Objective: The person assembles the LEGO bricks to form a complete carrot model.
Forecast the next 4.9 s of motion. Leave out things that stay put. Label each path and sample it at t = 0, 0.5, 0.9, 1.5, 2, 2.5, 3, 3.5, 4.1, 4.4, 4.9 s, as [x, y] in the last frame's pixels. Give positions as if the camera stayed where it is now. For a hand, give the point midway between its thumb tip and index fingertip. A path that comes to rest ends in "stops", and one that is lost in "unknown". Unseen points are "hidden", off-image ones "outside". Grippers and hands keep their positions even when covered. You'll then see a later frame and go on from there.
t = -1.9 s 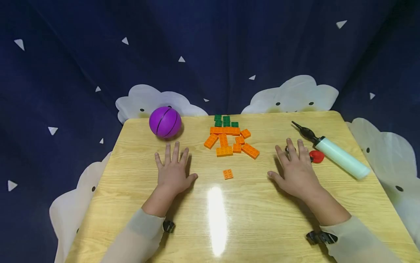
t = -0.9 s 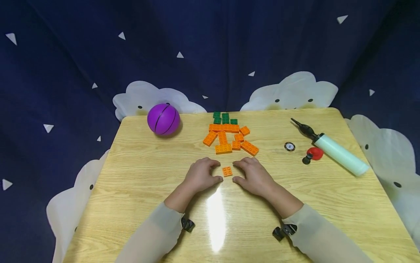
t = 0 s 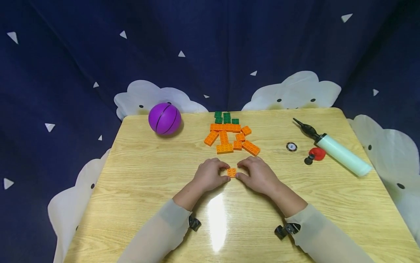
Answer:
rectangular orange brick: [251, 148] [251, 148] [251, 147] [250, 150] [240, 163] [232, 169] stops
left hand: [231, 173] [232, 173] [231, 173] [228, 170] [226, 166] [228, 169] stops
right hand: [239, 169] [251, 152] [254, 148] [255, 152] [244, 163] [237, 169] [236, 170] [236, 170] [232, 153] [229, 149] [228, 150]

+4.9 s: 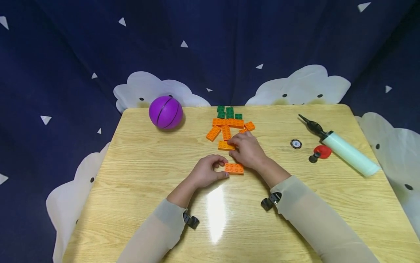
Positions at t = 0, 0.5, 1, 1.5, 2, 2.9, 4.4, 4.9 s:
rectangular yellow-orange brick: [227, 145] [229, 151] [236, 153] [241, 158] [244, 166] stops
left hand: [230, 169] [230, 169] [230, 169] [230, 169] [230, 169] [230, 169] [224, 157] [230, 142]
right hand: [231, 147] [231, 152] [236, 152] [242, 158] [243, 165] [243, 167] [251, 166] [251, 167]

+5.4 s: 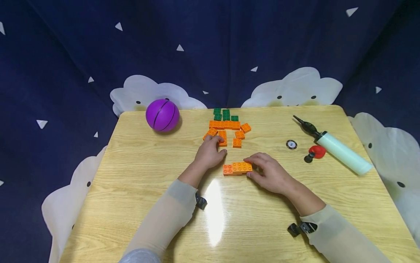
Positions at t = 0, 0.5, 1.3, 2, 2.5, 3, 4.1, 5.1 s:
rectangular orange brick: [222, 138] [219, 148] [213, 157] [219, 166] [223, 168] stops
left hand: [226, 146] [220, 154] [215, 158] [222, 167] [226, 169] stops
right hand: [247, 167] [247, 167] [247, 167] [248, 167] [247, 168] [247, 168] [246, 164] [240, 144]

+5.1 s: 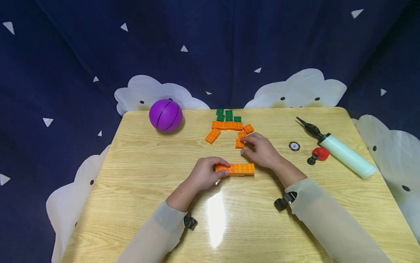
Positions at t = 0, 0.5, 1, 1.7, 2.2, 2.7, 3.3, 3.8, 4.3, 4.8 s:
small square orange brick: [240, 144] [241, 149] [246, 152] [250, 160] [251, 167] [250, 167] [251, 167] [249, 163] stops
small square orange brick: [242, 135] [242, 135] [242, 135] [242, 135] [242, 135] [242, 135] [242, 135] [242, 135] [244, 141] [252, 148]
right hand: [243, 145] [243, 150] [247, 149] [250, 159] [250, 166] [249, 166] [250, 167] [253, 152] [246, 142] [254, 147]

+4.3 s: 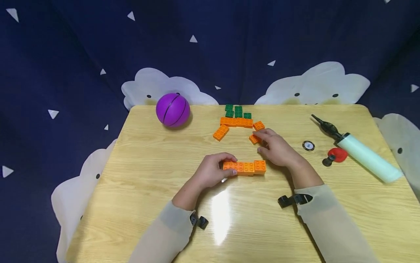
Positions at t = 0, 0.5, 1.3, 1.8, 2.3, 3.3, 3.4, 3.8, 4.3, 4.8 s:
small square orange brick: [255, 139] [263, 147] [251, 157] [251, 161] stops
small square orange brick: [259, 126] [259, 126] [259, 126] [259, 126] [259, 126] [259, 126] [258, 126] [259, 127] [262, 136] [253, 140]
right hand: [256, 140] [264, 146] [251, 157] [251, 162] [251, 163] [260, 134] [260, 132] [260, 128] [263, 135] [254, 139]

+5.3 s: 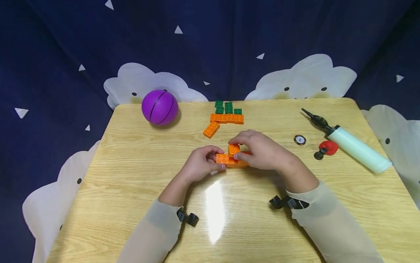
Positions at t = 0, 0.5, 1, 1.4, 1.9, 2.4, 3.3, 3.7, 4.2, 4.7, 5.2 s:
small square orange brick: [209, 132] [209, 132] [209, 132] [209, 132] [209, 132] [209, 132] [210, 133] [210, 132] [207, 137] [212, 145] [218, 155]
left hand: [226, 161] [226, 161] [226, 161] [226, 161] [225, 161] [225, 161] [212, 135] [213, 134] [208, 138] [212, 147] [217, 157]
right hand: [234, 150] [232, 156] [232, 158] [232, 159] [248, 159] [253, 158] stops

